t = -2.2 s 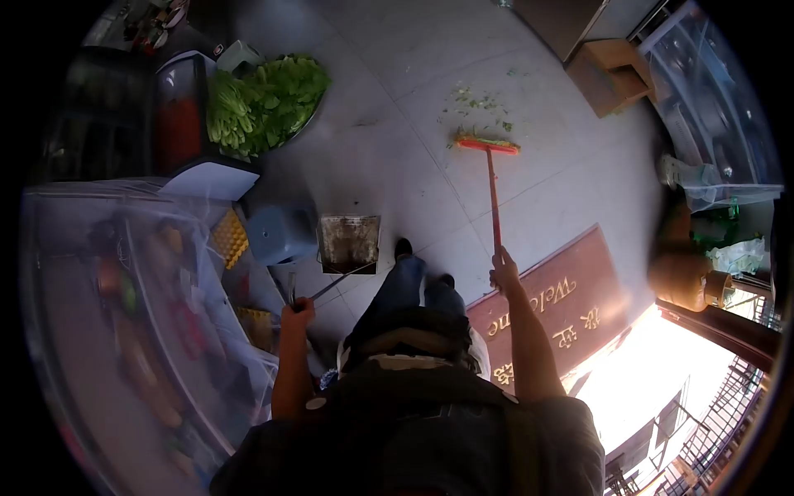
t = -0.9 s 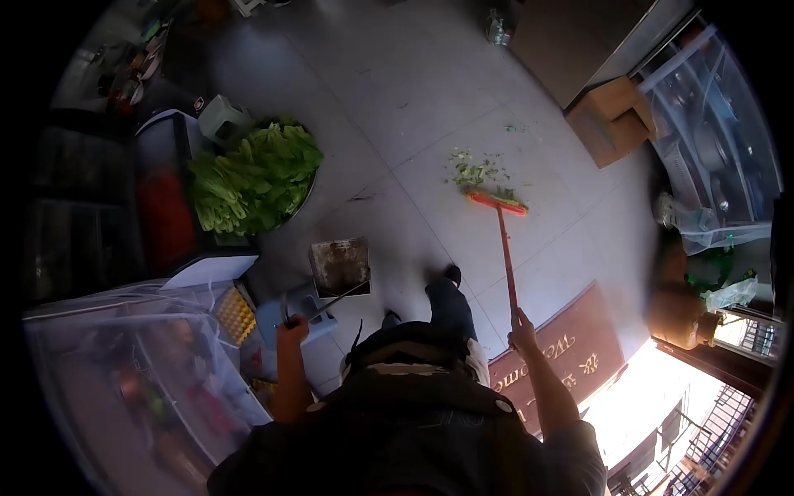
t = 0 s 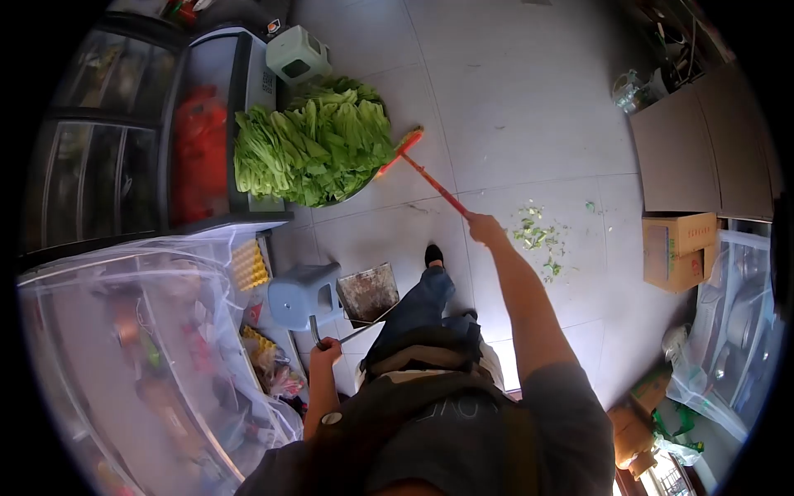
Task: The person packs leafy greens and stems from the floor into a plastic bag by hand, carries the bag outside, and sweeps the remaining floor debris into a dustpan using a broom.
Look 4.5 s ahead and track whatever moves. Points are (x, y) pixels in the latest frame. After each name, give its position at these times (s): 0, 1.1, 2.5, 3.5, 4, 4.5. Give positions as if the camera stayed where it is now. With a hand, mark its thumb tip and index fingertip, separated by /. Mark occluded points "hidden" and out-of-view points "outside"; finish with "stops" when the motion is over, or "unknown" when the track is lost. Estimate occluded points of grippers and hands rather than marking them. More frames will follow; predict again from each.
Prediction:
red broom with yellow-green bristles: (424, 174) (523, 169) (567, 138) (591, 86) (609, 6) (613, 104)
long-handled metal dustpan: (367, 295) (392, 201) (447, 120) (443, 43) (488, 14) (505, 16)
left hand: (323, 344)/(317, 343) (353, 286)/(351, 285) (401, 176)/(399, 174) (413, 62)/(410, 59) (430, 10)/(435, 10) outside
right hand: (475, 227)/(468, 218) (614, 237)/(607, 225) (610, 250)/(609, 237) (609, 150)/(610, 152) (616, 26)/(612, 28) (625, 153)/(626, 155)

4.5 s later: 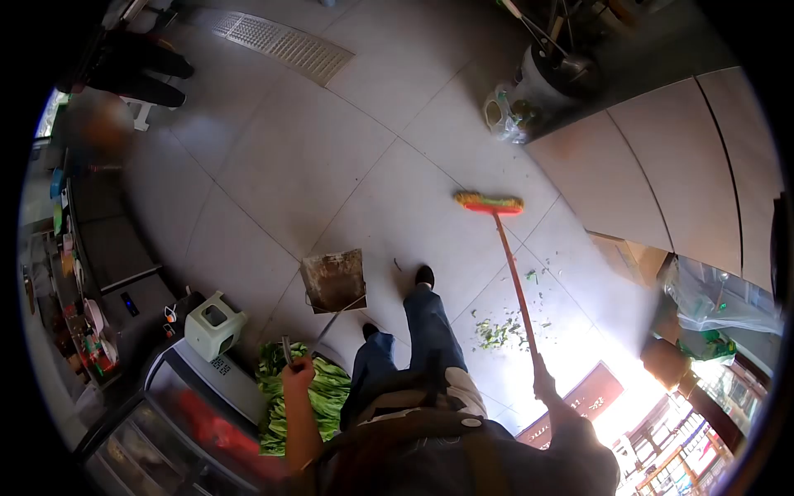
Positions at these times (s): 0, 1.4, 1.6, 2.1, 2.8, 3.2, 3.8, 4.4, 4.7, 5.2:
red broom with yellow-green bristles: (509, 254) (450, 379) (397, 349) (403, 400) (406, 402) (443, 403) (499, 414) (601, 318) (565, 356) (591, 374)
long-handled metal dustpan: (334, 283) (294, 284) (297, 271) (288, 252) (315, 275) (339, 276) (408, 297) (478, 283) (491, 278) (497, 314)
left hand: (294, 363)/(295, 357) (235, 312)/(236, 311) (229, 291)/(228, 291) (233, 254)/(227, 255) (238, 258)/(236, 258) (270, 262)/(267, 261) (332, 288)/(337, 294) (400, 285)/(412, 292) (423, 291)/(429, 294) (428, 355)/(432, 352)
right hand: (535, 368)/(538, 354) (416, 466)/(425, 457) (405, 434)/(410, 422) (333, 456)/(348, 453) (333, 418)/(342, 416) (394, 425)/(395, 419) (444, 458)/(447, 451) (570, 379)/(571, 369) (530, 426)/(533, 417) (559, 426)/(560, 419)

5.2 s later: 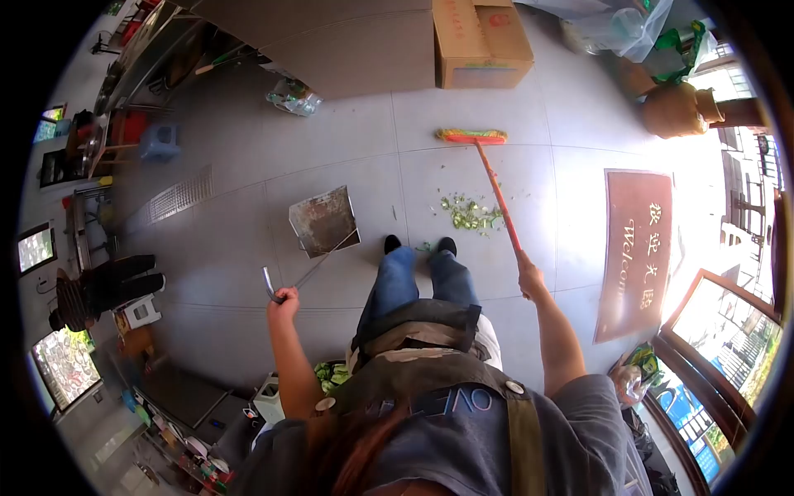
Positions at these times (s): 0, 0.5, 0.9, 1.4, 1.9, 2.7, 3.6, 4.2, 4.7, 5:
red broom with yellow-green bristles: (494, 181) (516, 235) (474, 294) (409, 254) (449, 290) (521, 262) (541, 282) (502, 292) (489, 300) (466, 310)
long-handled metal dustpan: (324, 223) (353, 264) (341, 307) (333, 320) (334, 314) (384, 316) (442, 292) (439, 279) (440, 280) (436, 293)
pile of green vegetable scraps: (471, 215) (471, 215) (471, 215) (471, 215) (471, 215) (471, 215) (471, 215) (471, 215) (425, 263) (418, 277)
left hand: (282, 291)/(292, 288) (312, 329)/(319, 325) (321, 356)/(324, 353) (314, 372)/(313, 371) (320, 361)/(317, 363) (360, 370)/(358, 373) (413, 327)/(413, 330) (422, 296)/(427, 295) (416, 311)/(420, 312) (408, 322)/(412, 323)
right hand: (520, 269)/(521, 260) (529, 321)/(530, 314) (502, 357)/(501, 349) (481, 314)/(471, 297) (525, 370)/(524, 356) (592, 322)/(589, 310) (563, 360)/(567, 349) (494, 342)/(497, 331) (512, 368)/(515, 353) (488, 364)/(489, 350)

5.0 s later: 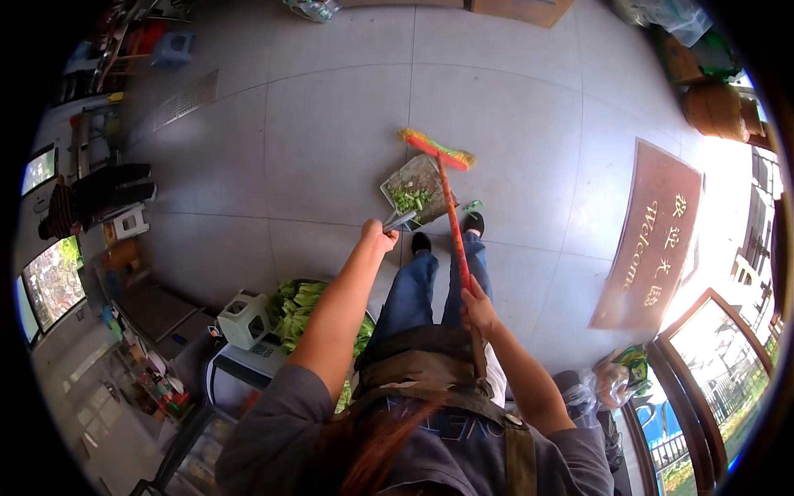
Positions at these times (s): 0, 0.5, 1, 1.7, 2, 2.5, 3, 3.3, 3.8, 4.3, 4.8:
red broom with yellow-green bristles: (452, 213) (490, 249) (438, 235) (432, 193) (398, 249) (417, 235) (457, 177) (381, 206) (408, 335) (425, 339) (540, 347)
long-handled metal dustpan: (418, 192) (402, 200) (394, 211) (385, 212) (381, 212) (387, 209) (393, 257) (396, 309) (393, 333) (399, 338) (429, 332)
pile of green vegetable scraps: (411, 200) (401, 198) (393, 208) (388, 212) (385, 212) (387, 215) (402, 253) (413, 299) (415, 310) (416, 309) (424, 294)
left hand: (377, 223)/(381, 224) (362, 233)/(365, 235) (356, 239)/(359, 238) (349, 245)/(350, 246) (347, 236)/(350, 237) (346, 246)/(347, 248) (378, 342)/(379, 344) (387, 362)/(388, 363) (392, 375)/(392, 374) (394, 371)/(394, 372) (418, 352)/(420, 351)
right hand: (468, 292)/(473, 277) (481, 334)/(481, 322) (445, 336)/(455, 319) (447, 270)/(455, 254) (446, 332)/(447, 315) (485, 298)/(478, 286) (509, 239)/(511, 216) (418, 239)/(420, 221) (475, 377)/(476, 361) (465, 378)/(466, 365) (564, 386)/(561, 395)

